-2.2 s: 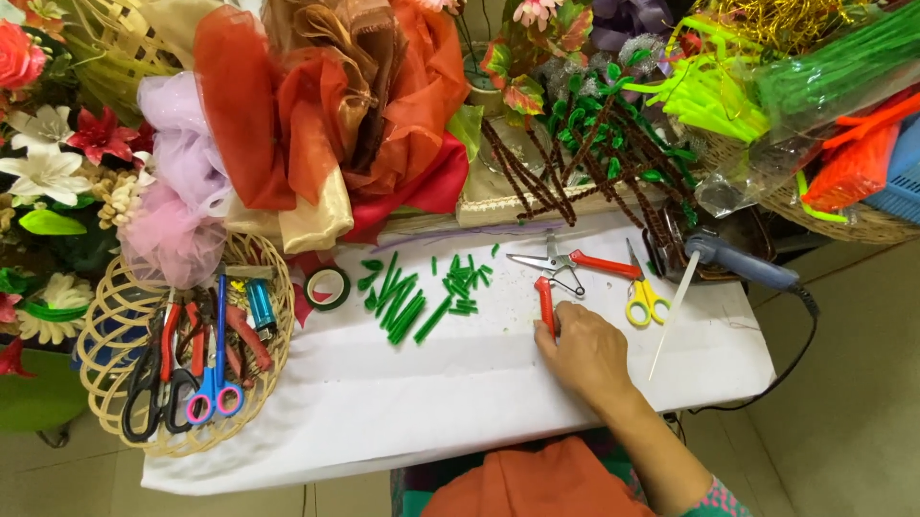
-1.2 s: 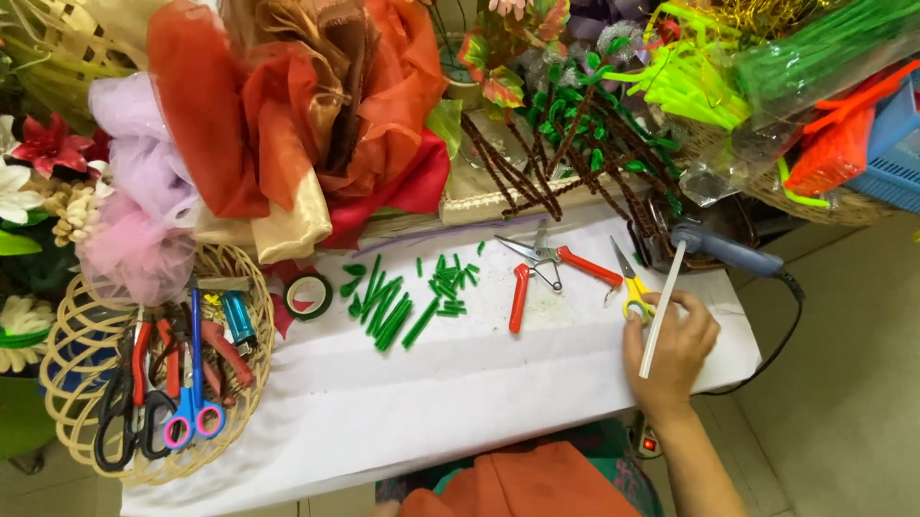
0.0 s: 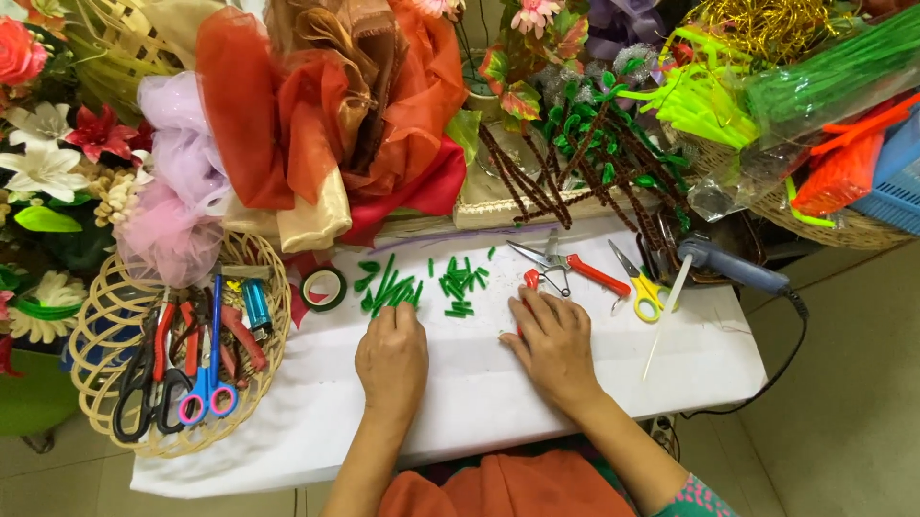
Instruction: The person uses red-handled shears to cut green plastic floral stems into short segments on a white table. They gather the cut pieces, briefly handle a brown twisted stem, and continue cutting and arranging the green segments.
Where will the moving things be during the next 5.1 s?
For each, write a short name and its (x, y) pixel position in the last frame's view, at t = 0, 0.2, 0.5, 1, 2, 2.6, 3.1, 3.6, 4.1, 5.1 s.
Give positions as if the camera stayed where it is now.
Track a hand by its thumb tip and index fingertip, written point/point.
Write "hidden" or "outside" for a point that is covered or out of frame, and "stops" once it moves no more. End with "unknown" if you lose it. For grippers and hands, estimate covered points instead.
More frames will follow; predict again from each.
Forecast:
green pipe cleaner segment: hidden hidden (435, 322) (451, 328) (486, 342) (500, 361) (517, 357) (519, 357) (520, 363) (507, 362)
left hand: (403, 320)/(406, 326) (403, 320)/(404, 323) (441, 318)/(442, 318) (448, 281)/(449, 280) (484, 322)/(477, 320) (492, 347)/(495, 339) (505, 363)/(514, 356) (509, 362)/(515, 358) (515, 367)/(516, 366) (502, 370)/(504, 365)
right hand: (502, 334)/(511, 303) (503, 329)/(520, 300) (500, 283)/(490, 263) (513, 272)/(500, 259) (489, 342)/(479, 336) (511, 363)/(504, 361) (523, 361)/(523, 346) (525, 350)/(525, 358) (526, 349)/(526, 359) (512, 351)/(512, 361)

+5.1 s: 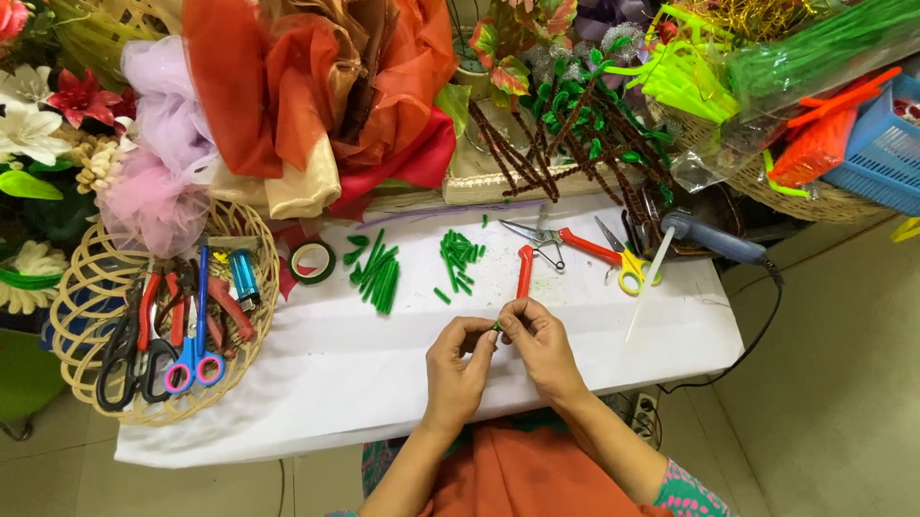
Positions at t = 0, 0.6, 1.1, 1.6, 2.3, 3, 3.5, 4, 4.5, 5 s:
red-handled shears: (546, 240) (546, 240) (546, 240) (546, 240) (546, 240) (546, 240) (546, 240) (546, 240) (546, 247) (589, 237)
yellow-handled scissors: (630, 264) (630, 264) (630, 264) (630, 264) (630, 264) (630, 264) (630, 264) (630, 264) (614, 238) (621, 245)
green pipe cleaner segment: (496, 327) (494, 332) (500, 343) (498, 344) (485, 334) (460, 319) (455, 318) (437, 327) (442, 335) (441, 335)
left hand: (491, 333)/(493, 328) (491, 336)/(492, 338) (498, 342)/(499, 347) (490, 340)/(486, 347) (472, 339)/(477, 343) (449, 323)/(452, 324) (442, 323)/(448, 322) (425, 335)/(432, 331) stops
right hand: (501, 315)/(501, 326) (500, 325)/(495, 320) (500, 335)/(507, 338) (504, 345)/(499, 335) (509, 324)/(500, 320) (447, 268)/(462, 268) (451, 255)/(455, 264) (506, 278)/(498, 266) (586, 270)/(589, 251) (623, 265)/(627, 254)

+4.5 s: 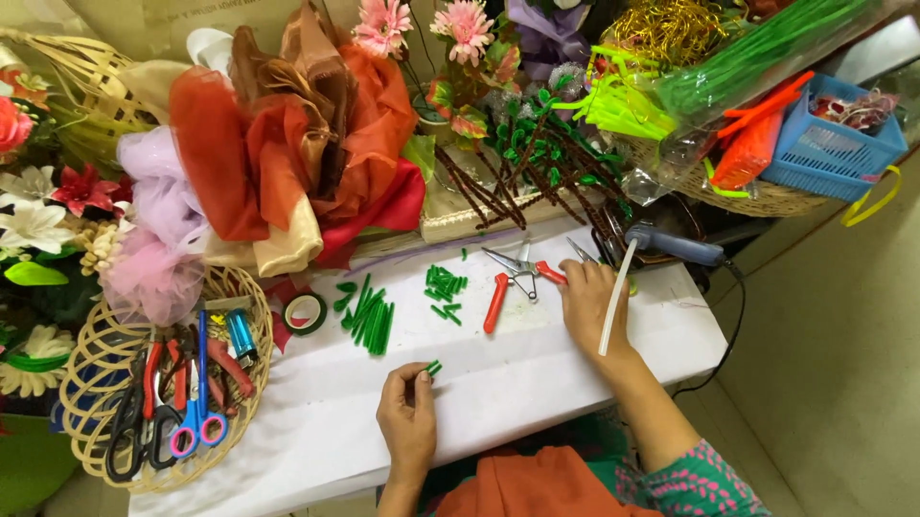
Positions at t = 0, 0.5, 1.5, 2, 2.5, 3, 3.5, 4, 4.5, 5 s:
red-handled shears: (523, 271) (560, 258) (548, 250) stops
yellow-handled scissors: (584, 256) (590, 259) (606, 268) stops
right hand: (565, 288)/(565, 270) (596, 280)/(599, 269) (542, 227)/(528, 212) (537, 209)/(521, 195) (535, 225)/(532, 203) (530, 215)/(535, 210) (566, 203)/(566, 187) (587, 197)/(572, 170) (563, 191)/(561, 159) (545, 199)/(546, 176)

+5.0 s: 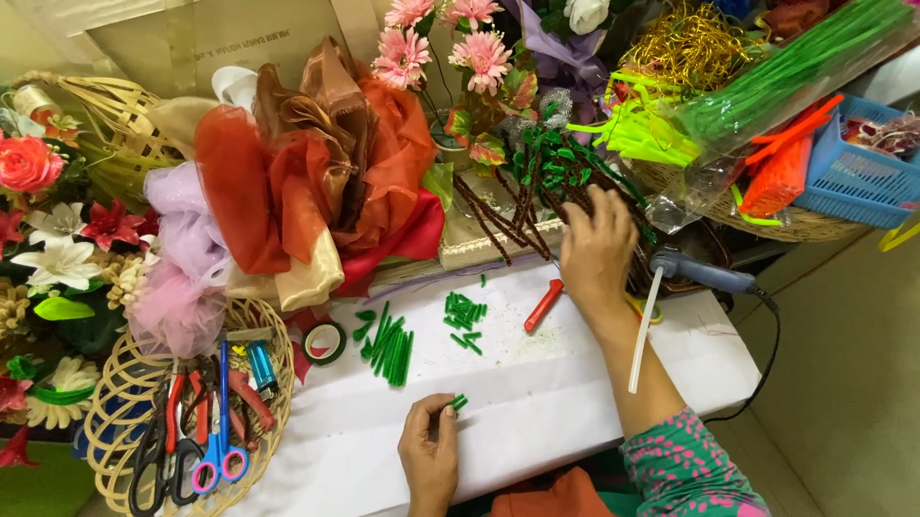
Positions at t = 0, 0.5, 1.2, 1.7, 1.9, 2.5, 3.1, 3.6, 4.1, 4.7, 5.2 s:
right hand: (565, 228)/(566, 205) (522, 214)/(535, 197) (508, 188)/(532, 207) (491, 181)/(508, 204) (516, 179)/(523, 187) (530, 201)/(529, 182) (583, 193)/(581, 163) (548, 214)/(546, 216) (530, 220)/(528, 221) (504, 308)/(500, 290) (505, 378)/(498, 369)

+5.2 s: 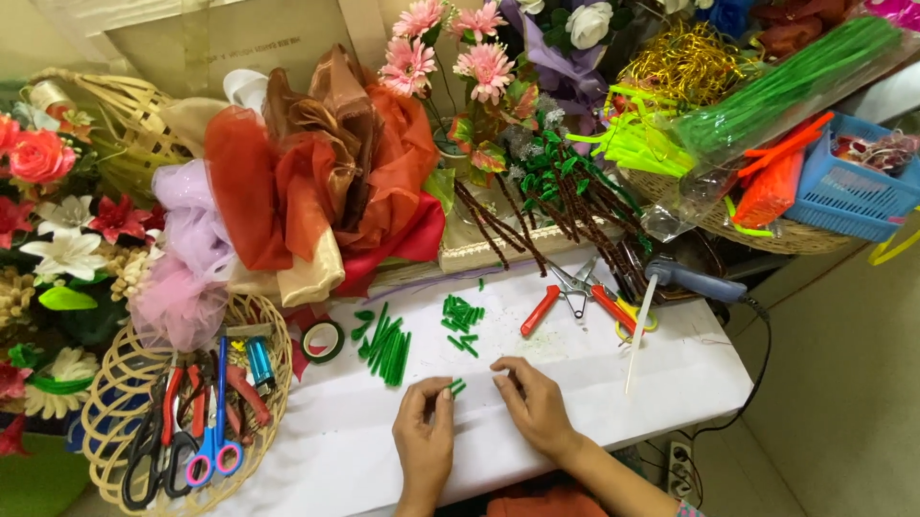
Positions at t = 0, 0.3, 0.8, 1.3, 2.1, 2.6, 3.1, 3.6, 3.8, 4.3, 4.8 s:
green pipe cleaner segment: (457, 386) (437, 377) (441, 376) (443, 377) (442, 374) (441, 376) (437, 379) (438, 375) (441, 373) (456, 290) (468, 302)
left hand: (444, 393)/(450, 387) (427, 383)/(432, 375) (431, 383)/(435, 373) (432, 383)/(437, 374) (431, 379)/(437, 374) (430, 381)/(436, 376) (427, 383)/(432, 377) (429, 380)/(434, 373) (430, 379)/(435, 372) (445, 297)/(454, 294) (459, 309)/(465, 301)
right hand: (499, 380)/(493, 371) (491, 382)/(487, 376) (465, 352)/(458, 336) (484, 306)/(488, 286) (497, 340)/(495, 327) (507, 333)/(506, 332) (495, 337)/(501, 333) stops

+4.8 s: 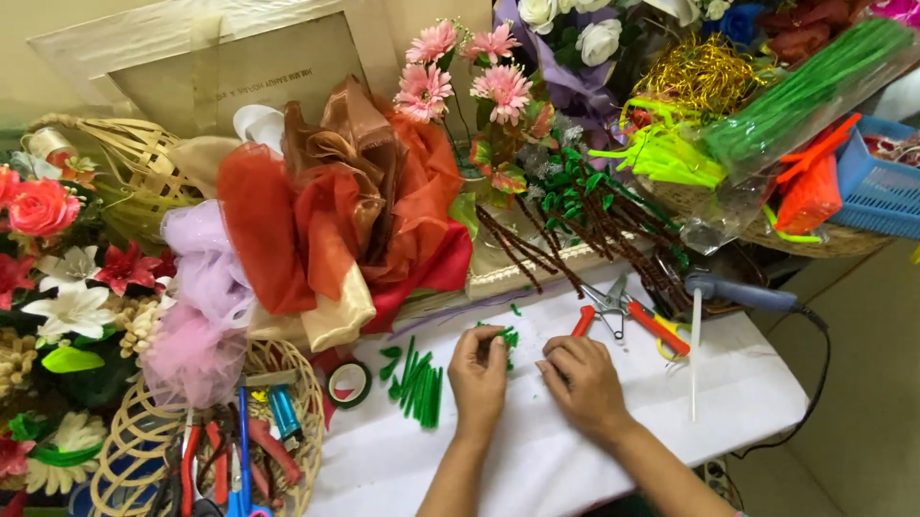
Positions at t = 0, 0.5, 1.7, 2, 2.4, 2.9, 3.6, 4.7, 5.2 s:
green pipe cleaner segment: (506, 333) (506, 334) (498, 326) (494, 326) (493, 327) (493, 325) (493, 326) (510, 329) (567, 295)
left hand: (497, 342)/(502, 333) (495, 340)/(501, 337) (488, 332)/(494, 330) (483, 331)/(488, 330) (484, 330)/(486, 328) (483, 330)/(486, 330) (483, 329)/(486, 330) (500, 332)/(505, 331) (554, 297)/(558, 300)
right hand: (541, 365)/(544, 363) (541, 360)/(543, 359) (543, 359)/(548, 360) (541, 358)/(553, 368) (541, 358)/(553, 368) (543, 360)/(555, 369) (544, 359)/(556, 369) (543, 364)/(549, 362) (533, 350)/(535, 335)

